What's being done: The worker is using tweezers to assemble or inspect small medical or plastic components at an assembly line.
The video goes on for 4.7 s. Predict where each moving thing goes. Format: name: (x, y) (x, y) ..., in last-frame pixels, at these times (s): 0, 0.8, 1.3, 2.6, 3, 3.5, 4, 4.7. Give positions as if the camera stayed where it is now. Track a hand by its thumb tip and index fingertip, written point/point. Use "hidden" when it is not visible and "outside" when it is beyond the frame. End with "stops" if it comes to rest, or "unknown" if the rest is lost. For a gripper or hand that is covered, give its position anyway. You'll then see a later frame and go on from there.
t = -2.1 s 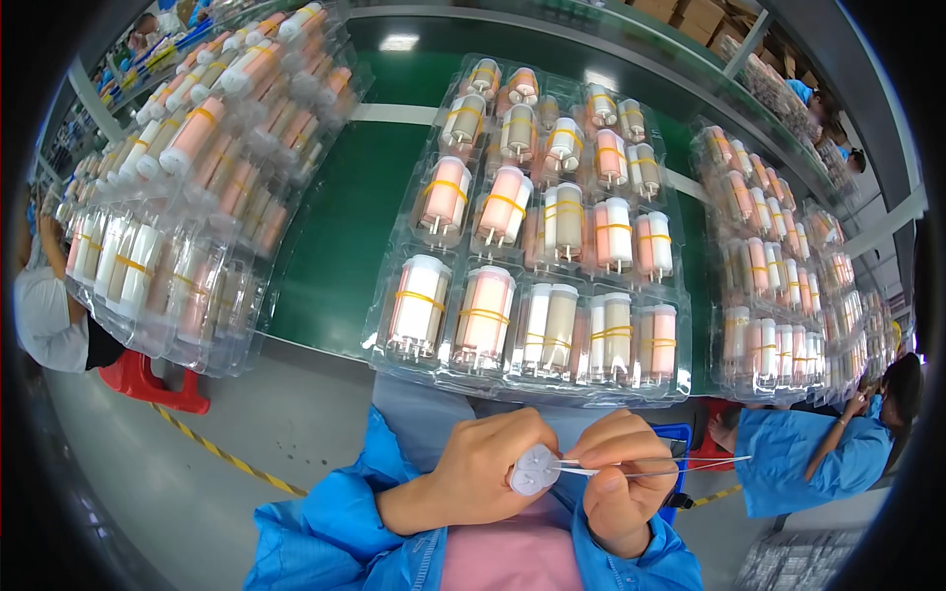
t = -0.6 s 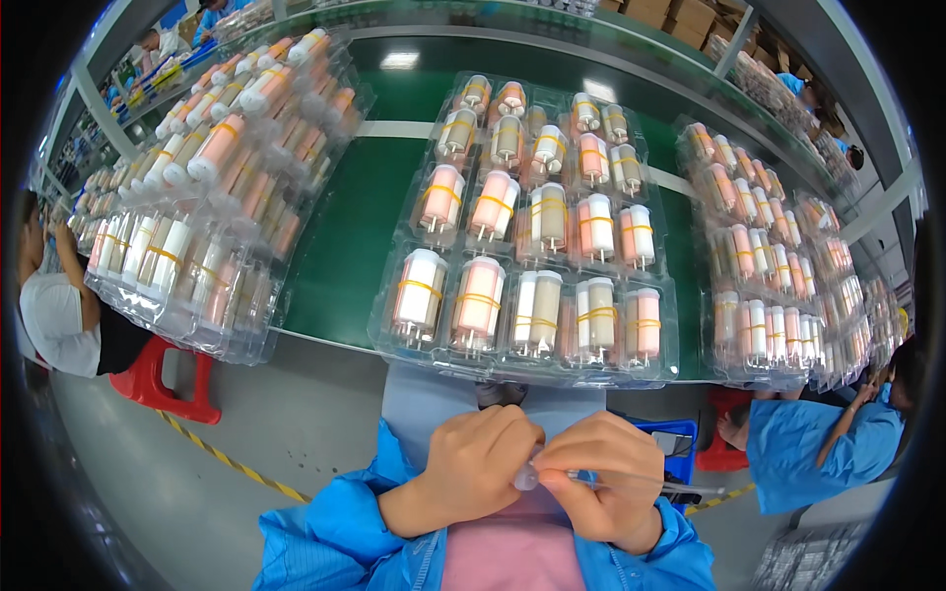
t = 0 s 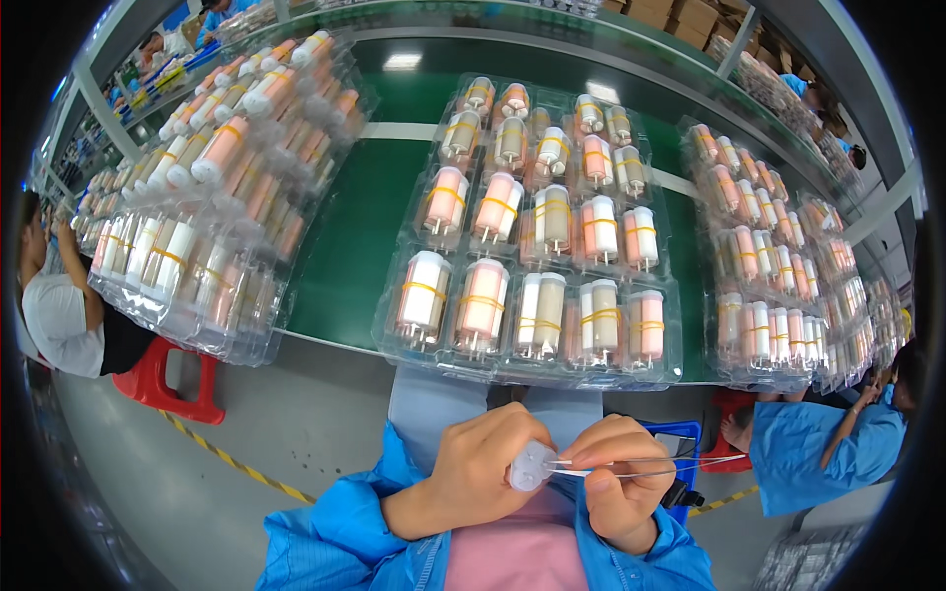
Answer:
metal tweezers with white tips: (636, 467) (624, 457) (617, 457) (608, 456) (610, 453) (624, 470) (630, 445) (619, 445)
left hand: (549, 456)/(549, 439) (555, 452)/(548, 430) (551, 449)/(545, 428) (548, 447)/(539, 428) (547, 445)/(537, 426) (545, 447)/(534, 422) (542, 452)/(540, 431) (552, 461)/(547, 437)
right hand: (579, 474)/(580, 453) (553, 470)/(561, 447) (543, 466)/(550, 449) (542, 462)/(548, 449) (540, 460)/(548, 449) (530, 466)/(539, 452) (569, 452)/(575, 435) (550, 453)/(556, 433)

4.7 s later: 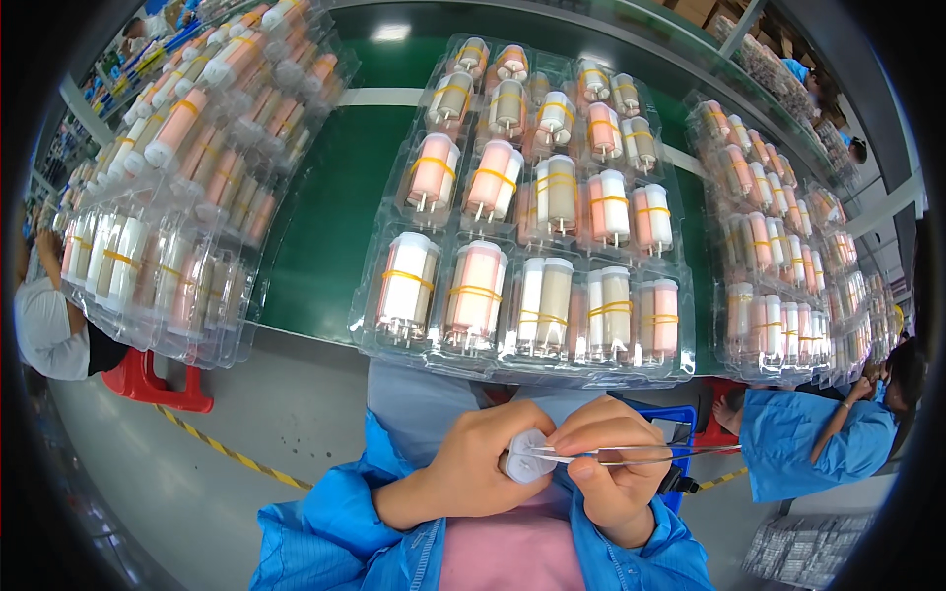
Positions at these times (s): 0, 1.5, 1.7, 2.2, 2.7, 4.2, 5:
rubber-banded cylinder bundle with white cap: (526, 457) (528, 460) (529, 461) (527, 461) (528, 461) (524, 454) (541, 441)
left hand: (553, 464)/(548, 440) (557, 456)/(546, 439) (557, 457)/(546, 439) (555, 458)/(546, 439) (556, 457)/(546, 438) (541, 440)/(536, 432) (554, 462)/(566, 409)

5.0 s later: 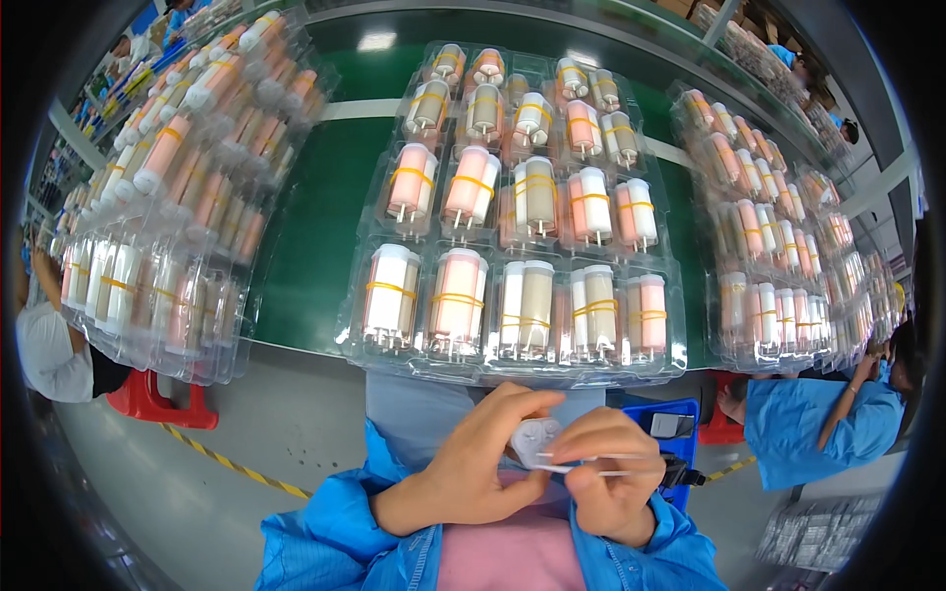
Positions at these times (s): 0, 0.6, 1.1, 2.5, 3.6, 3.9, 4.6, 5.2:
metal tweezers with white tips: (612, 465) (622, 476) (616, 472) (621, 477) (626, 483) (629, 483) (623, 462) (621, 459)
rubber-banded cylinder bundle with white cap: (534, 443) (518, 456) (516, 455) (517, 451) (519, 455) (522, 457) stops
left hand: (549, 463)/(556, 410) (555, 465)/(535, 435) (545, 455)/(539, 433) (540, 447)/(523, 423) (546, 452)/(531, 433) (539, 442)/(527, 430) (548, 455)/(537, 443) unknown
right hand: (562, 471)/(562, 450) (543, 486)/(549, 465) (530, 481)/(536, 465) (520, 475)/(529, 462) (528, 482)/(539, 465) (527, 481)/(537, 469) (541, 469)/(548, 452) (540, 463)/(547, 450)

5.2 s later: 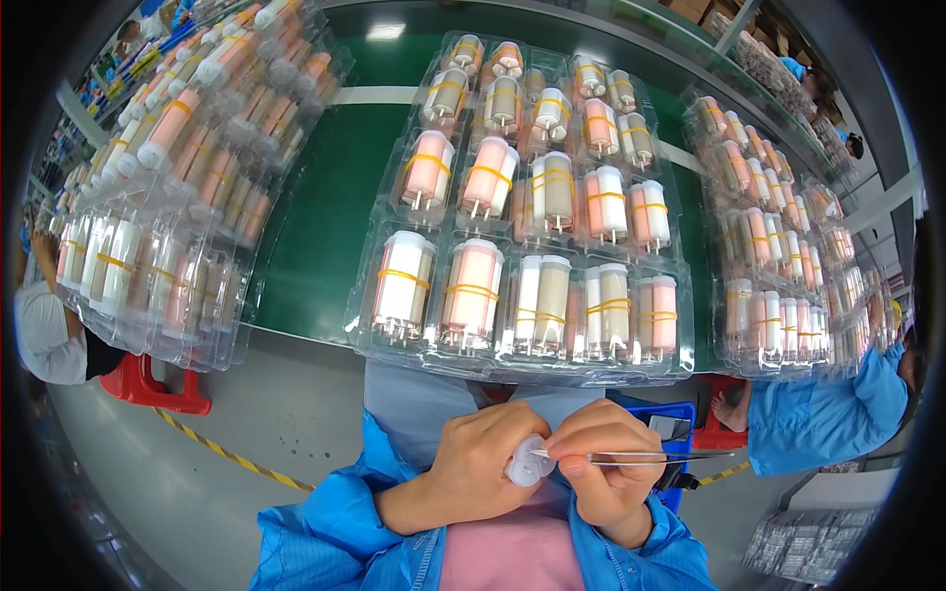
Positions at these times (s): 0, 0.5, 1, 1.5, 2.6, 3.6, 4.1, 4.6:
metal tweezers with white tips: (630, 458) (631, 468) (664, 435) (647, 442) (659, 424) (638, 447) (624, 467) (624, 467)
rubber-banded cylinder bundle with white cap: (526, 461) (524, 460) (528, 456) (526, 447) (542, 447) (525, 454) stops
right hand: (548, 461)/(556, 448) (538, 463)/(546, 454) (606, 444)/(603, 426) (582, 458)/(580, 436) (623, 437)/(611, 403) (581, 459)/(569, 432) (538, 479)/(550, 453) (537, 475)/(549, 454)

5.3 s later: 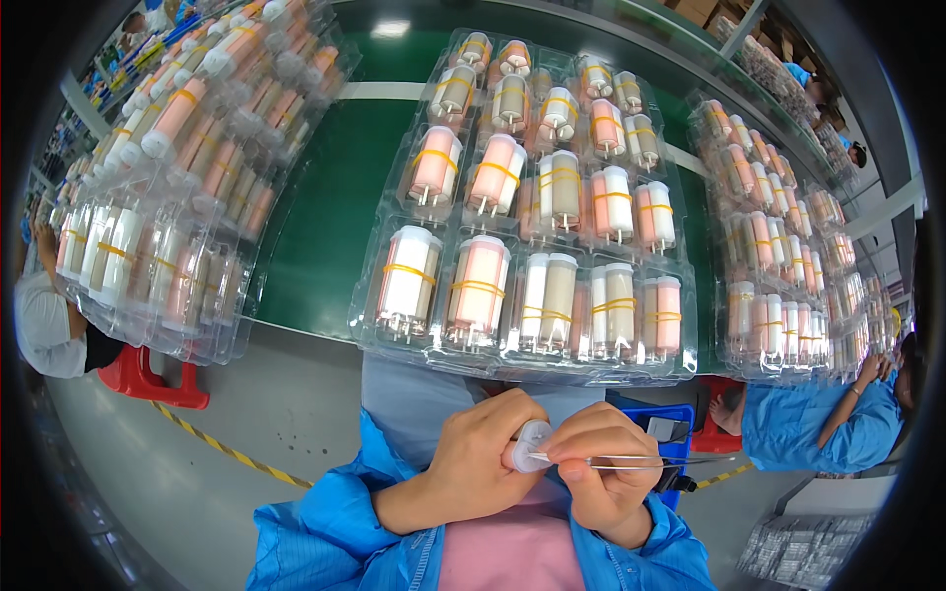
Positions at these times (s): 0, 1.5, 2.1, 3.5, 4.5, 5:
metal tweezers with white tips: (628, 461) (636, 458) (625, 485) (773, 408) (713, 325) (719, 311)
rubber-banded cylinder bundle with white cap: (528, 448) (530, 452) (533, 452) (498, 452) hidden hidden
rubber-banded cylinder bundle with white cap: (594, 77) (594, 77) (594, 77) (594, 77) (589, 82) (633, 38)
left hand: (541, 452)/(541, 430) (537, 443)/(537, 430) (541, 446)/(536, 430) (524, 498)/(526, 421) (585, 83)/(567, 63) (648, 60)/(613, 17)
right hand: (541, 467)/(555, 450) (563, 466)/(567, 451) (547, 479)/(560, 461) (745, 392)/(741, 364) (675, 293)/(688, 284) (684, 286)/(692, 275)

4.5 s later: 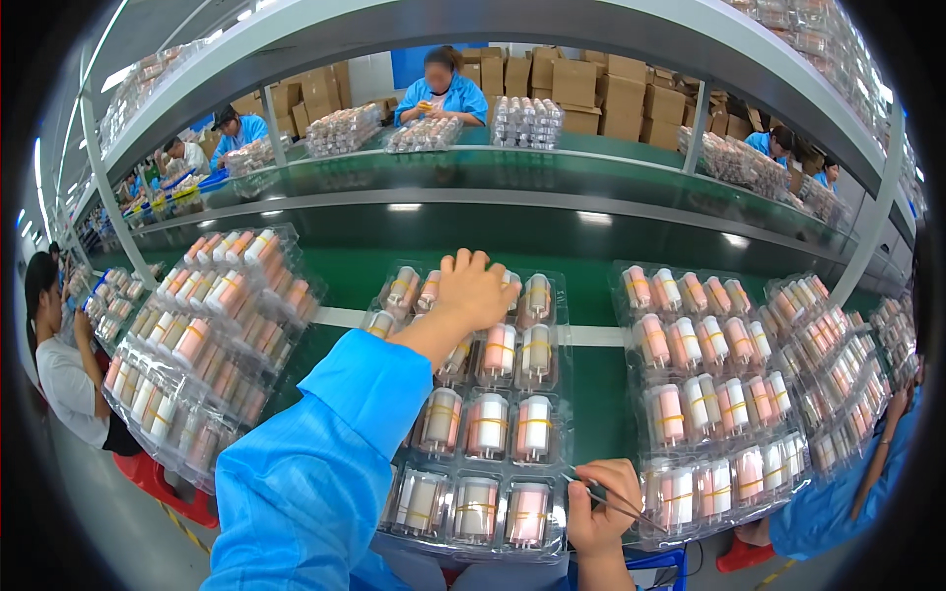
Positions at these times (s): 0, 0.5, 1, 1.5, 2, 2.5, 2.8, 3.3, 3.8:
metal tweezers with white tips: (613, 502) (621, 489) (626, 580) outside stops
rubber-banded cylinder bundle with white cap: (508, 290) (478, 281) (388, 584) outside stops
left hand: (510, 288)/(495, 271) (498, 293)/(479, 251) outside/(399, 565) outside/(430, 583) outside/(432, 578) (445, 589)/(431, 578) stops
right hand: (570, 481)/(583, 471) (580, 473)/(588, 462) (589, 570)/(609, 539) outside/(421, 586) outside/(422, 580) (418, 588)/(424, 580) (418, 586)/(422, 578) (410, 589)/(414, 584) (424, 590)/(428, 583)

